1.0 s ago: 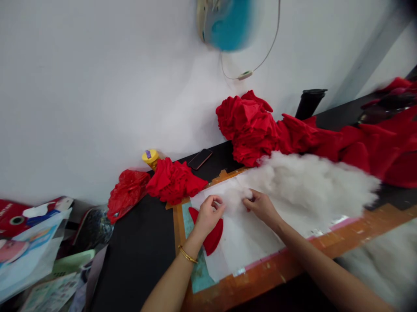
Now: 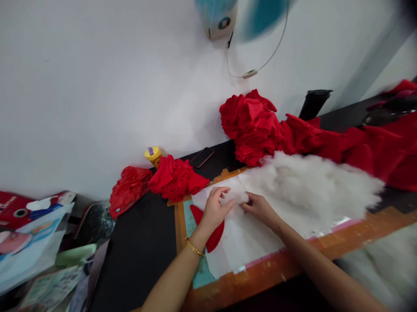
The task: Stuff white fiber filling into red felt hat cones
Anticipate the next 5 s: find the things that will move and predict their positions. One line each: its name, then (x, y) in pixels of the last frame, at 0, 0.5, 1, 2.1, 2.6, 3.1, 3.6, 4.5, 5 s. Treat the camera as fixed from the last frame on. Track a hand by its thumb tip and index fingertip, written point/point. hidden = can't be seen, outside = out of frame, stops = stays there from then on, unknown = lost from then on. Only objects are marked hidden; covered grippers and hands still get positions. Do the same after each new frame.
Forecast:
red felt hat cone: (212, 231) (212, 231) (212, 231) (212, 231) (212, 231) (212, 231) (204, 232) (229, 211) (235, 215)
tuft of white fiber filling: (235, 198) (237, 203) (227, 201) (237, 209) (232, 209) (227, 219) (226, 225) (243, 228) (240, 229)
left hand: (232, 202)/(229, 191) (229, 199)/(231, 202) (222, 209)/(222, 206) (228, 213)/(231, 214) (227, 214)/(229, 214) (220, 211)/(222, 215) (211, 248)/(211, 231) (233, 223)/(237, 218) (244, 234)/(247, 229)
right hand: (243, 205)/(240, 206) (245, 202)/(247, 203) (224, 202)/(224, 187) (241, 219)/(237, 201) (240, 212)/(239, 212) (238, 227)/(231, 193) (235, 223)/(224, 221) (233, 220)/(232, 224) (229, 228)/(229, 231)

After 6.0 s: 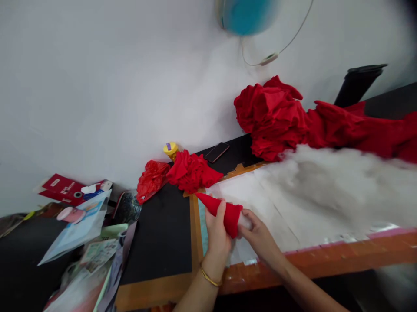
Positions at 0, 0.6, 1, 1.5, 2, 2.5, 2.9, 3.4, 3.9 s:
red felt hat cone: (223, 212) (227, 211) (230, 215) (216, 210) (216, 209) (218, 207) (219, 207) (209, 208) (209, 211)
tuft of white fiber filling: (244, 222) (238, 219) (234, 217) (229, 215) (228, 216) (235, 214) (232, 216) (230, 218) hidden
left hand: (224, 202)/(219, 200) (237, 212)/(233, 206) (244, 223)/(240, 211) (216, 205)/(225, 204) (218, 208)/(228, 204) (224, 210)/(224, 202) (224, 210)/(227, 203) (210, 203)/(213, 198) (221, 208)/(219, 199)
right hand: (234, 224)/(234, 214) (237, 218)/(227, 220) (234, 228)/(228, 234) (236, 220)/(238, 217) (232, 224)/(222, 222) (236, 209)/(229, 205) (233, 212)/(228, 209) (241, 227)/(231, 220) (239, 230)/(226, 221)

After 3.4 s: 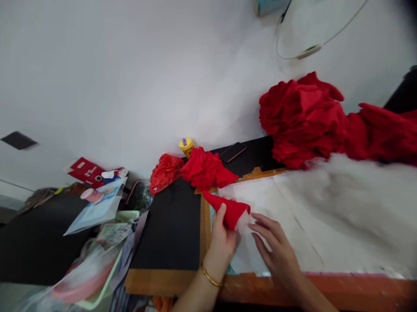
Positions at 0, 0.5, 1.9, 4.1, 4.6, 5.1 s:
red felt hat cone: (229, 211) (234, 214) (243, 214) hidden hidden hidden
red felt hat cone: hidden hidden hidden hidden (225, 175) (252, 204)
left hand: (224, 203)/(226, 198) (236, 211)/(233, 201) (244, 210)/(240, 209) (219, 194)/(217, 189) (222, 181)/(225, 177) (242, 209)/(249, 211)

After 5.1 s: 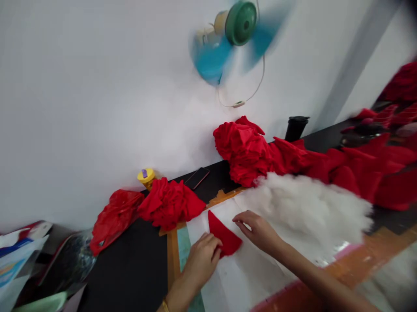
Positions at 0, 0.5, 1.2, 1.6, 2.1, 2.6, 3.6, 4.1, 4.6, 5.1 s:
red felt hat cone: (223, 236) (228, 250) (228, 250) (228, 250) (228, 250) (228, 250) (228, 250) (228, 250) (226, 245) (233, 237)
tuft of white fiber filling: hidden (254, 196) (249, 203) (228, 227) (232, 234) (248, 207) (231, 245) (229, 250) (266, 237) (242, 249)
left hand: (215, 244)/(222, 244) (240, 225)/(240, 214) (226, 211)/(225, 213) (228, 227)/(224, 230) (225, 234)/(223, 239) (246, 218)/(245, 205) (223, 246)/(228, 242) (223, 251)/(226, 248) (229, 268)/(234, 251) (228, 240)/(233, 240)
right hand: (241, 219)/(235, 220) (258, 201)/(256, 204) (268, 208)/(262, 210) (241, 230)/(232, 215) (244, 236)/(242, 237) (259, 211)/(254, 204) (253, 229)/(242, 220) (241, 254)/(230, 230) (264, 243)/(261, 236) (244, 251)/(239, 248)

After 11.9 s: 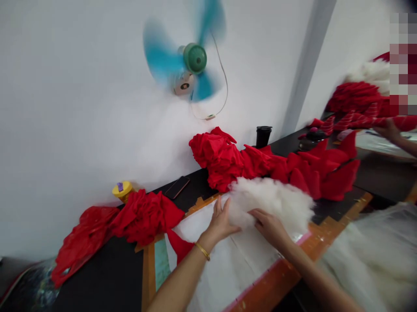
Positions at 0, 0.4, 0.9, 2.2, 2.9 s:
larger wad of white fiber filling: (240, 212) (242, 219) (247, 221) (223, 233) (210, 228)
left hand: (243, 236)/(234, 204) (237, 224)/(242, 214) (240, 228)/(242, 229) (222, 247)/(219, 224) (211, 236)/(209, 224)
right hand: (259, 223)/(247, 216) (251, 224)/(242, 207) (256, 221)/(246, 210) (224, 226)/(222, 227) (216, 237)/(214, 238)

